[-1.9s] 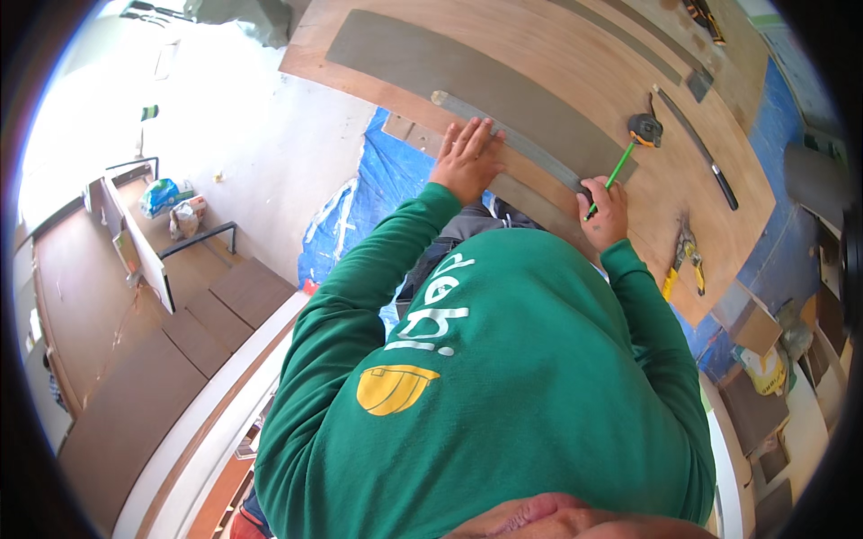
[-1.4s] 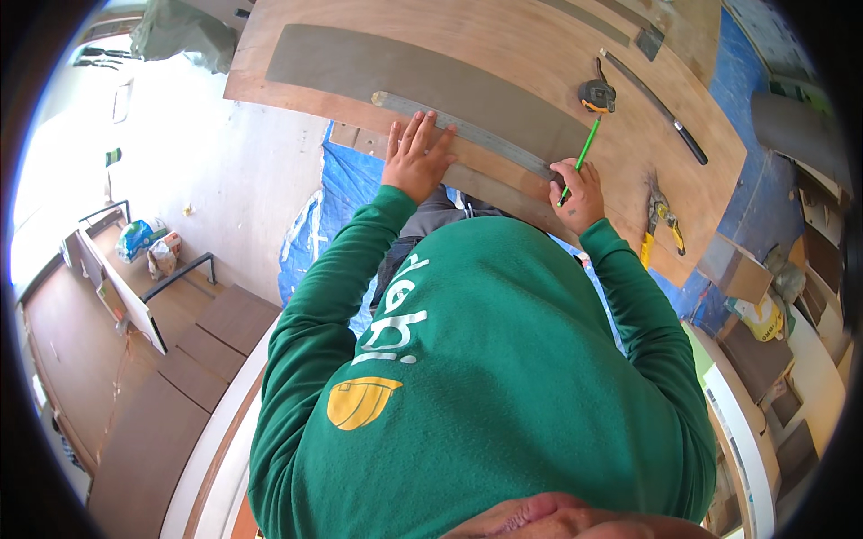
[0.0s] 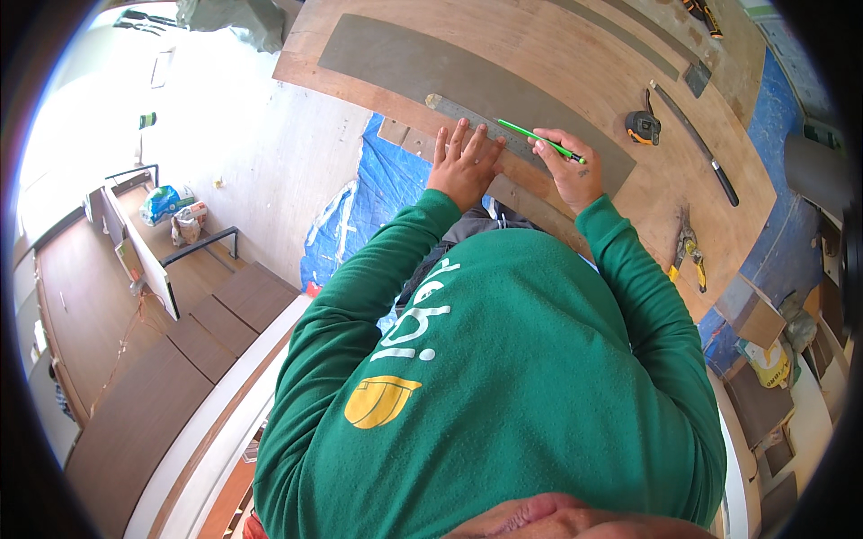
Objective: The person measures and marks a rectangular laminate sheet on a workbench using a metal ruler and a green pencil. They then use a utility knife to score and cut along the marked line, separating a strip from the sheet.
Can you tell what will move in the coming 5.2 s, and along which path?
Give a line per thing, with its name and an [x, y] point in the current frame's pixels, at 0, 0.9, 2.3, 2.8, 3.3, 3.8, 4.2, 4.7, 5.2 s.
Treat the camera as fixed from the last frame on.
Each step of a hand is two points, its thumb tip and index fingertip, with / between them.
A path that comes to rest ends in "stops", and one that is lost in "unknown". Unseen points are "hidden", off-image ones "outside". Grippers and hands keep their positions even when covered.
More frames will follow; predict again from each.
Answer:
green pencil: [541, 140] [513, 126] [484, 109] [537, 140] [615, 202] [624, 209] [633, 217] [619, 208] [572, 168]
right hand: [538, 142]/[535, 134] [510, 131]/[504, 121] [480, 111]/[475, 102] [535, 142]/[530, 134] [613, 206]/[609, 197] [624, 215]/[619, 207] [633, 222]/[628, 215] [618, 214]/[614, 205] [571, 172]/[564, 164]

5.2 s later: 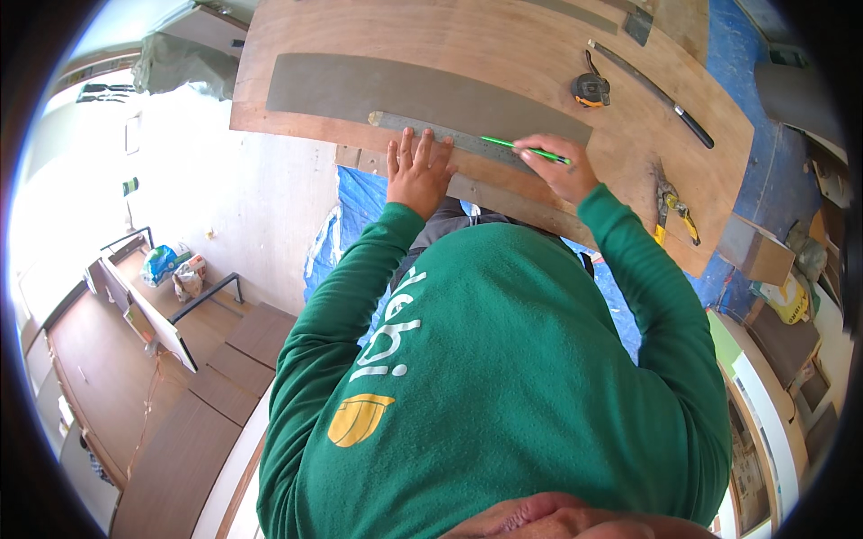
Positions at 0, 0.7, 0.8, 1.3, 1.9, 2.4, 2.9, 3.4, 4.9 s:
metal ruler: [467, 140] [466, 146] [465, 141] [464, 138] [468, 140] [470, 141] [468, 141] [480, 155] [499, 154]
green pencil: [526, 150] [531, 155] [519, 147] [428, 115] [596, 181] [639, 205] [582, 182] [571, 188] [584, 186]
left hand: [451, 169]/[448, 139] [455, 173]/[452, 144] [454, 172]/[452, 142] [454, 170]/[452, 145] [454, 168]/[453, 140] [387, 127]/[377, 114] [371, 125]/[370, 126] [384, 142]/[383, 142] [402, 129]/[399, 130]
right hand: [526, 155]/[517, 148] [536, 161]/[528, 153] [522, 154]/[513, 146] [429, 120]/[420, 113] [596, 185]/[591, 178] [636, 169]/[630, 192] [568, 181]/[577, 176] [560, 196]/[573, 179] [573, 196]/[585, 183]

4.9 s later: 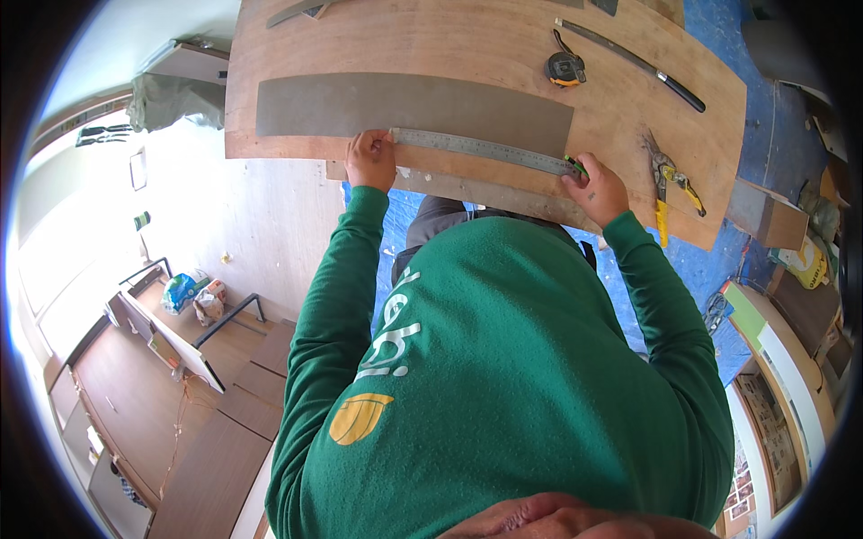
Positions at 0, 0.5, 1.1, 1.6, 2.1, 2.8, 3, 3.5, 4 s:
left hand: [387, 137]/[385, 138] [388, 137]/[385, 137] [388, 136]/[385, 136] [388, 135]/[385, 136] [401, 144]/[395, 134] [477, 187]/[477, 153] stops

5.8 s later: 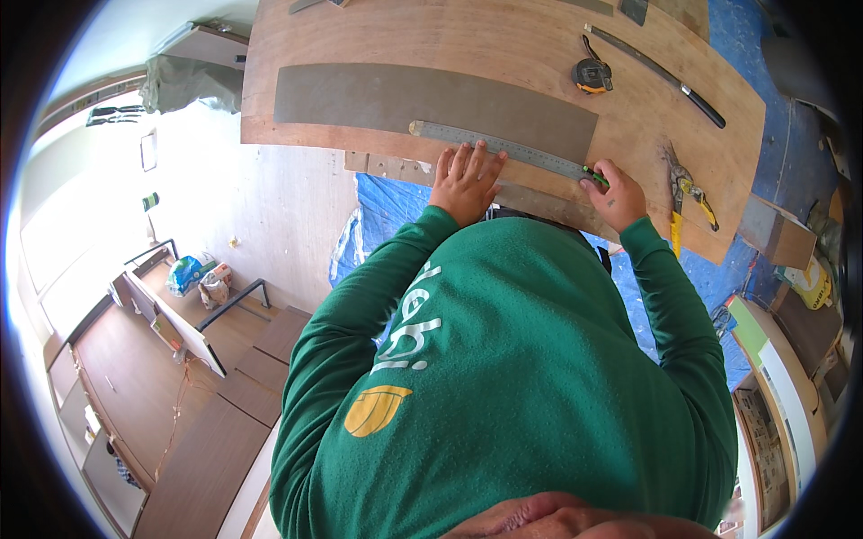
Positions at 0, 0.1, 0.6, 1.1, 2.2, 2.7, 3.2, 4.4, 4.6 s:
green pencil: [596, 177] [596, 177] [596, 177] [596, 178] [536, 137] [527, 140] [498, 130] [630, 178] [638, 179]
right hand: [585, 183]/[597, 175] [585, 183]/[597, 175] [584, 183]/[596, 175] [585, 183]/[595, 174] [538, 135]/[528, 130] [528, 140]/[523, 137] [499, 132]/[492, 128] [635, 179]/[627, 174] [641, 180]/[635, 176]

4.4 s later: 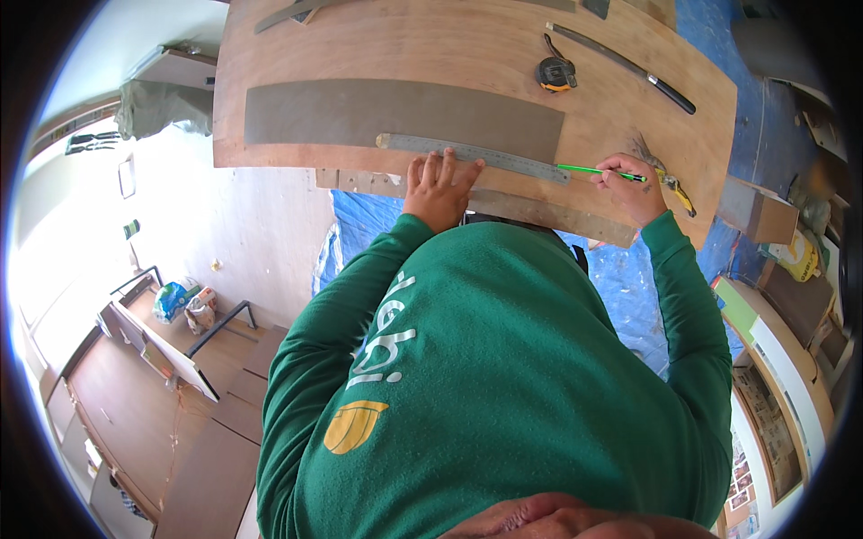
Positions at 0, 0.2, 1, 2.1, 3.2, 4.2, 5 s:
green pencil: [601, 172] [609, 172] [584, 165] [616, 168] [602, 168] [507, 146] [433, 132]
right hand: [606, 173]/[598, 169] [612, 173]/[605, 170] [590, 165]/[581, 161] [620, 169]/[612, 162] [605, 163]/[601, 167] [502, 144]/[499, 145] [430, 133]/[429, 130]

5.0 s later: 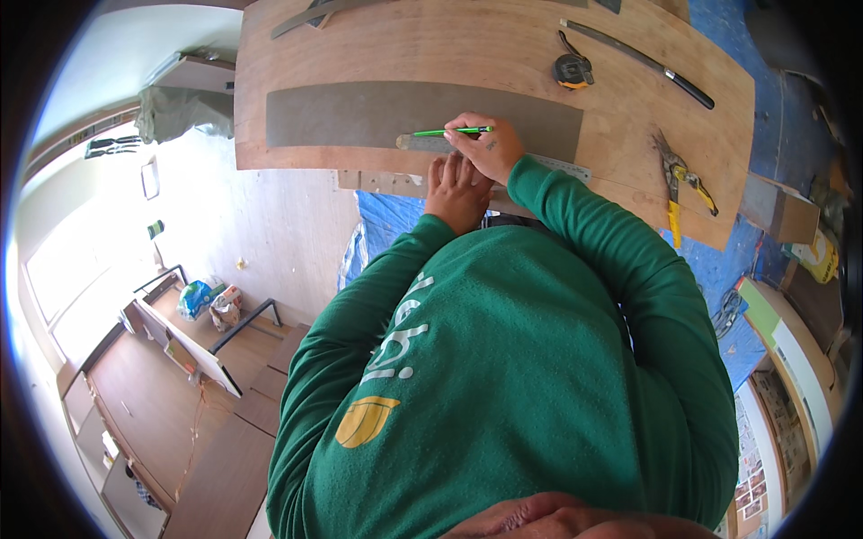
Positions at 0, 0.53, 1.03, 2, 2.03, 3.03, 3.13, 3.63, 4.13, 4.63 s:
metal ruler: [496, 152] [495, 153] [497, 154] [522, 124] [522, 113] [449, 9] [455, 10] [496, 14] [469, 35] [431, 43]
green pencil: [452, 132] [621, 170] [592, 166] [639, 159] [641, 153] outside outside outside [540, 15] [502, 33]
left hand: [486, 196]/[489, 172] [485, 195]/[499, 161] [443, 160]/[428, 129] [430, 227]/[434, 220] [435, 231]/[442, 226] [301, 505]/outside [266, 473]/[254, 524] [314, 188]/[325, 181] [312, 177]/[320, 178] [308, 172]/[315, 173]
right hand: [449, 133]/[449, 130] [620, 168]/[617, 170] [591, 174]/[594, 167] [614, 151]/[608, 147] [617, 144]/[610, 140] outside outside [567, 5]/[568, 4] [530, 25]/[537, 24] [492, 40]/[484, 29]

